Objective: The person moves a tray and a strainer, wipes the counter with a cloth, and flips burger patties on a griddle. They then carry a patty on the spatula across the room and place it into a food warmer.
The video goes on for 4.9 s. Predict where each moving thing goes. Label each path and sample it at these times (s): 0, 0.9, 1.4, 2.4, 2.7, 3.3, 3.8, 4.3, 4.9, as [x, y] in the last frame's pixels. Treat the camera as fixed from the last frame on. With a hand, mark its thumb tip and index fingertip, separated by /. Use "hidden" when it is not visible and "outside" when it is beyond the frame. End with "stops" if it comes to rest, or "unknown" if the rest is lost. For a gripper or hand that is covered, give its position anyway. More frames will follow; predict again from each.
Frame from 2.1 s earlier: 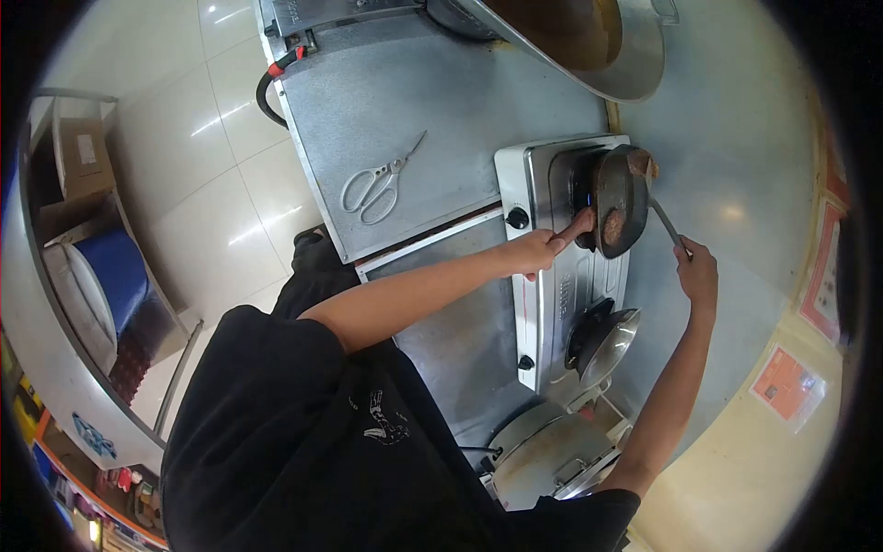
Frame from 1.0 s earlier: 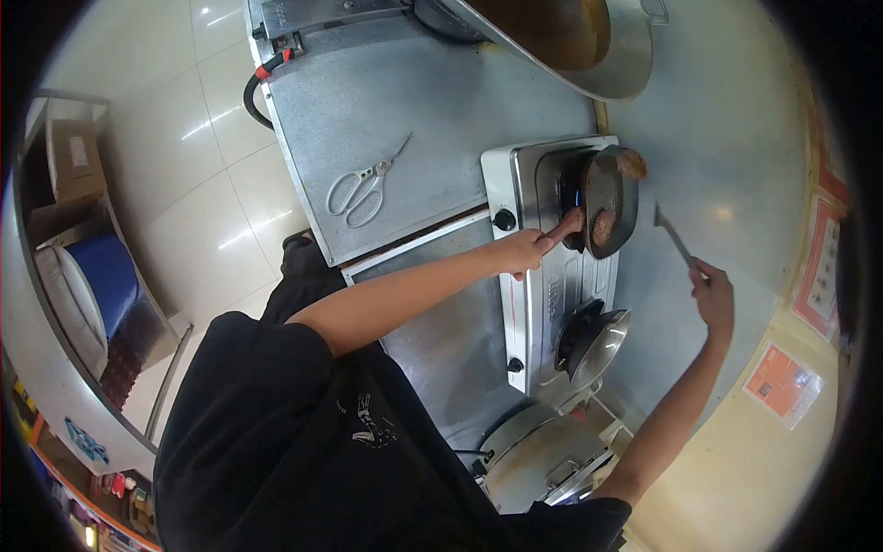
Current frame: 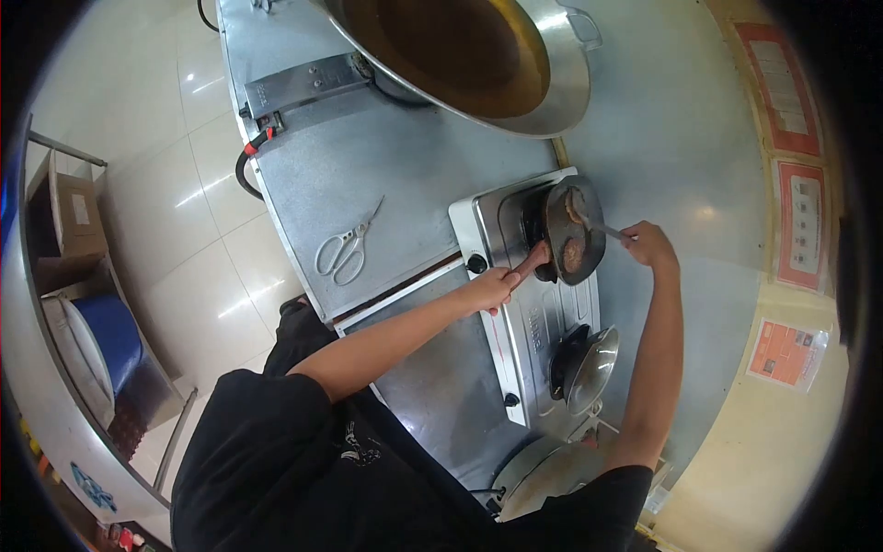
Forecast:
gray slotted spatula: [600, 226] [595, 276] [597, 270] [628, 273] [633, 272] [640, 271] [626, 272] [614, 290] [600, 294]
burger patty: [571, 255] [577, 243] [588, 241] [584, 234] [592, 234] [595, 236] [574, 253] [574, 253] [582, 243]
right hand: [626, 243]/[625, 236] [626, 303]/[623, 293] [620, 293]/[621, 286] [649, 299]/[645, 297] [653, 298]/[654, 294] [663, 301]/[660, 289] [651, 324]/[654, 303] [652, 313]/[644, 303] [633, 324]/[630, 310]

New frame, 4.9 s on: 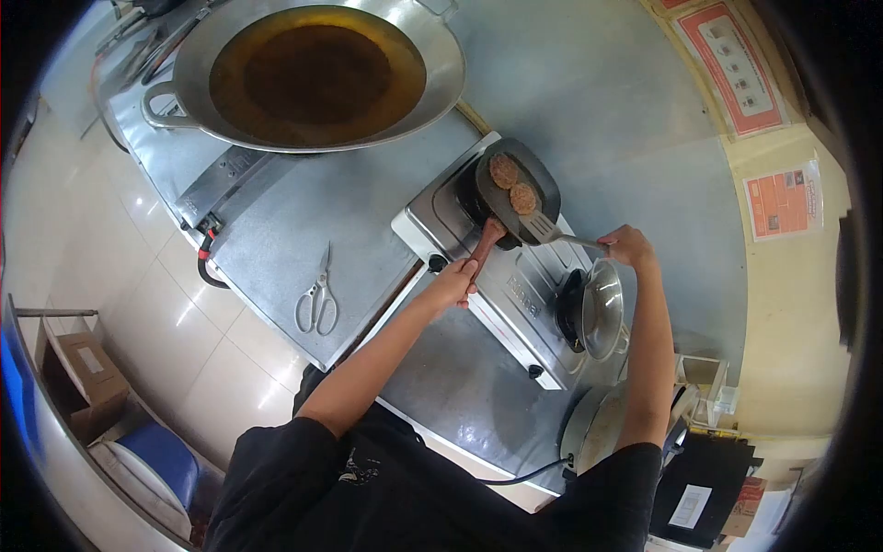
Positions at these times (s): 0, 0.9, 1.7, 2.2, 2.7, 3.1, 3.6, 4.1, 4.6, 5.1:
gray slotted spatula: [564, 237] [573, 230] [551, 210] [543, 198] [518, 209] [527, 201] [517, 199] [517, 212] [521, 215] [535, 233]
burger patty: [504, 171] [504, 171] [504, 171] [506, 169] [500, 188] [502, 190] [504, 195] [500, 200] [503, 191] [511, 178]
burger patty: [523, 199] [540, 213] [512, 218] [512, 218] [512, 218] [512, 218] [512, 218] [512, 218] [512, 218] [520, 229]
right hand: [610, 250]/[601, 238] [605, 270]/[599, 247] [583, 247]/[579, 233] [568, 224]/[564, 220] [541, 237]/[539, 230] [552, 222]/[551, 216] [544, 229]/[545, 220] [543, 244]/[541, 230] [551, 246]/[541, 225] [563, 265]/[555, 249]

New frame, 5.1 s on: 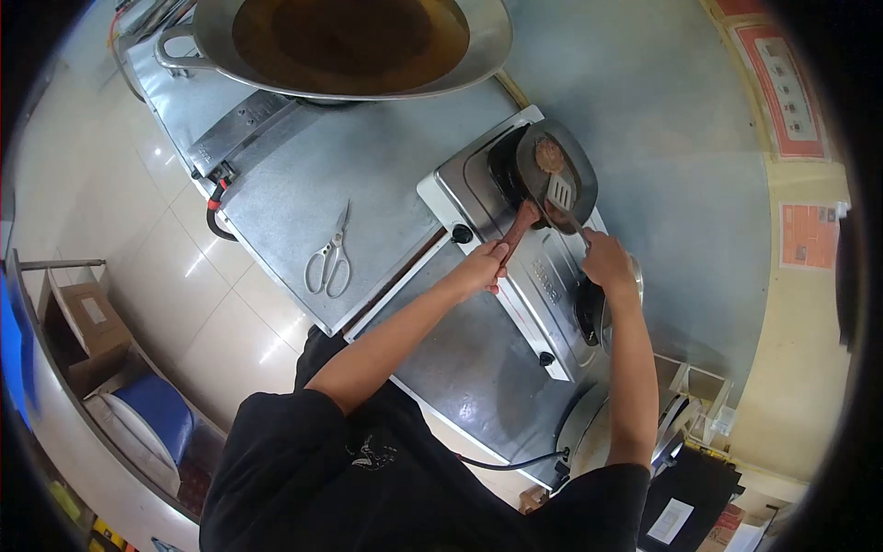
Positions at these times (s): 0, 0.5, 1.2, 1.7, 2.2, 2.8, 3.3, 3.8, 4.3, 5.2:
gray slotted spatula: [570, 217] [585, 224] [570, 187] [574, 230] [585, 223] [591, 216] [587, 227] [588, 224] [559, 194] [605, 232]
burger patty: [549, 155] [549, 155] [548, 159] [548, 171] [548, 171] [548, 171] [548, 171] [548, 171] [541, 171] [543, 177]
left hand: [505, 245]/[512, 254] [508, 250]/[511, 255] [508, 247]/[510, 252] [507, 251]/[511, 255] [510, 251]/[514, 256] [463, 237]/[461, 251] [459, 249]/[457, 235] [509, 259]/[511, 254] stops
right hand: [595, 255]/[589, 236] [616, 257]/[606, 239] [600, 212]/[593, 191] [586, 266]/[585, 253] [614, 255]/[607, 241] [619, 251]/[618, 231] [620, 259]/[611, 238] [628, 245]/[614, 233] [588, 229]/[577, 214] [623, 259]/[613, 261]

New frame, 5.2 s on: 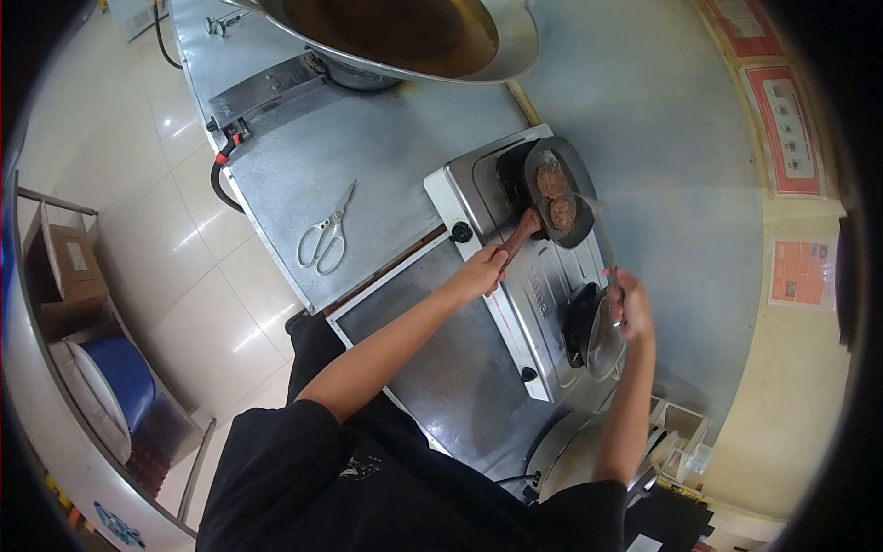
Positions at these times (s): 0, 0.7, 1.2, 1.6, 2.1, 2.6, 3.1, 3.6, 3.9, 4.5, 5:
gray slotted spatula: [604, 241] [591, 237] [616, 231] [568, 240] [557, 208] [627, 219] [603, 226] [589, 224] [597, 224] [581, 218] [594, 193]
burger patty: [550, 181] [550, 181] [550, 181] [550, 181] [549, 175] [566, 158] stops
burger patty: [561, 211] [561, 211] [561, 211] [560, 212] [562, 209] [562, 209] [545, 204] [538, 184] [538, 185] [553, 181] [560, 160]
right hand: [621, 269]/[610, 272] [595, 265]/[596, 256] [630, 275]/[634, 249] [583, 275]/[579, 260] [591, 245]/[584, 227] [666, 236]/[658, 231] [647, 237]/[640, 230] [641, 242]/[633, 235] [645, 236]/[637, 232] [616, 244]/[611, 237] [634, 214]/[629, 210]

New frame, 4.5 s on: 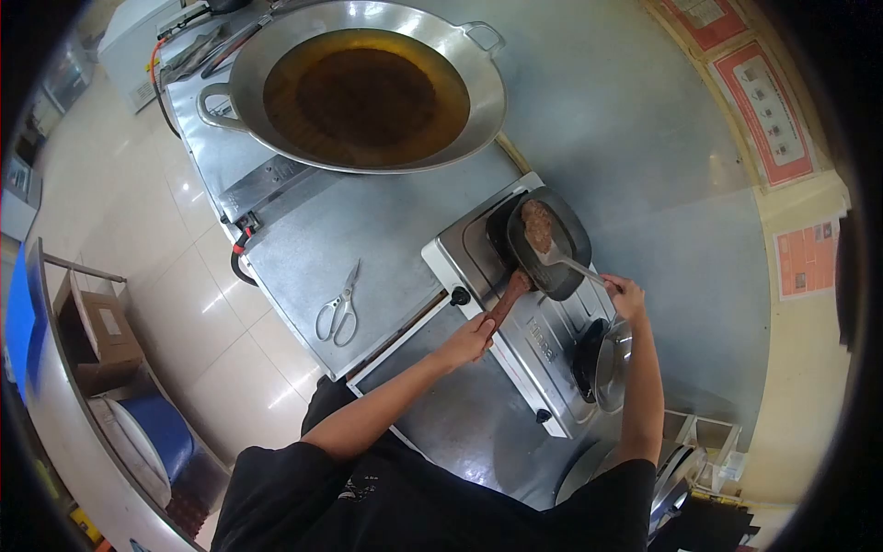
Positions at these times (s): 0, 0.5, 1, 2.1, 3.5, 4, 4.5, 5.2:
gray slotted spatula: [573, 264] [579, 239] [613, 235] [609, 251] [574, 245] [570, 266] [561, 264] [567, 309]
burger patty: [538, 235] [538, 216] [535, 217] [547, 256] [535, 240] [533, 252] [529, 241] [560, 271]
right hand: [609, 283]/[605, 276] [620, 252]/[616, 249] [659, 235]/[655, 237] [651, 250]/[644, 249] [617, 252]/[612, 247] [613, 281]/[610, 274] [603, 283]/[602, 280] [581, 349]/[584, 345]

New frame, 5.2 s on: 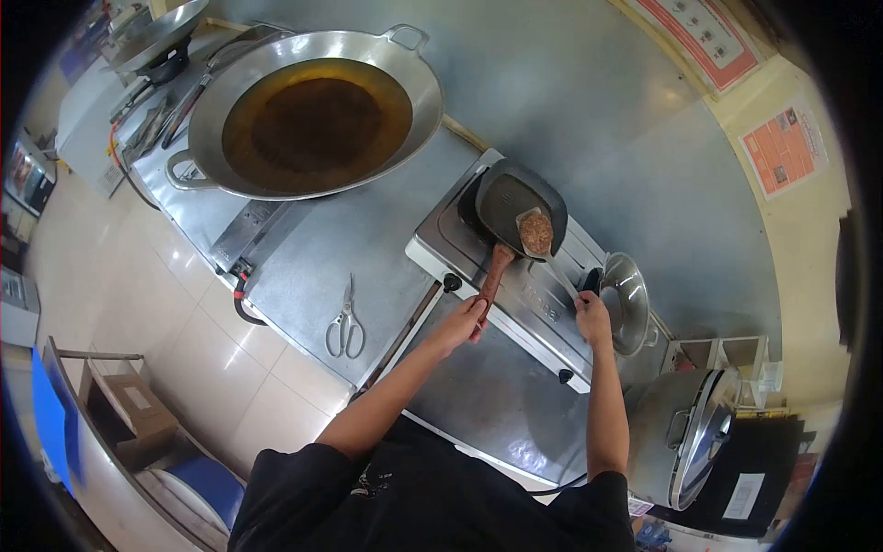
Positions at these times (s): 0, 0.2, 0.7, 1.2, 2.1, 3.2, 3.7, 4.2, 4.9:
gray slotted spatula: [555, 266] [554, 267] [563, 258] [566, 249] [557, 246] [549, 233] [622, 469] outside hidden
burger patty: [535, 232] [535, 232] [547, 222] [549, 210] [538, 210] [531, 198] [630, 431] outside hidden
left hand: [483, 301]/[488, 311] [483, 301]/[488, 312] [439, 350]/[448, 343] [457, 325]/[464, 324] [458, 295]/[471, 297] [415, 362]/[425, 365] [471, 452]/[473, 457] [424, 504]/[420, 501] outside
right hand: [579, 300]/[581, 296] [576, 303]/[578, 300] [587, 293]/[588, 291] [588, 287]/[589, 284] [584, 283]/[586, 281] [574, 268]/[576, 268] [619, 518]/[621, 513] outside unknown

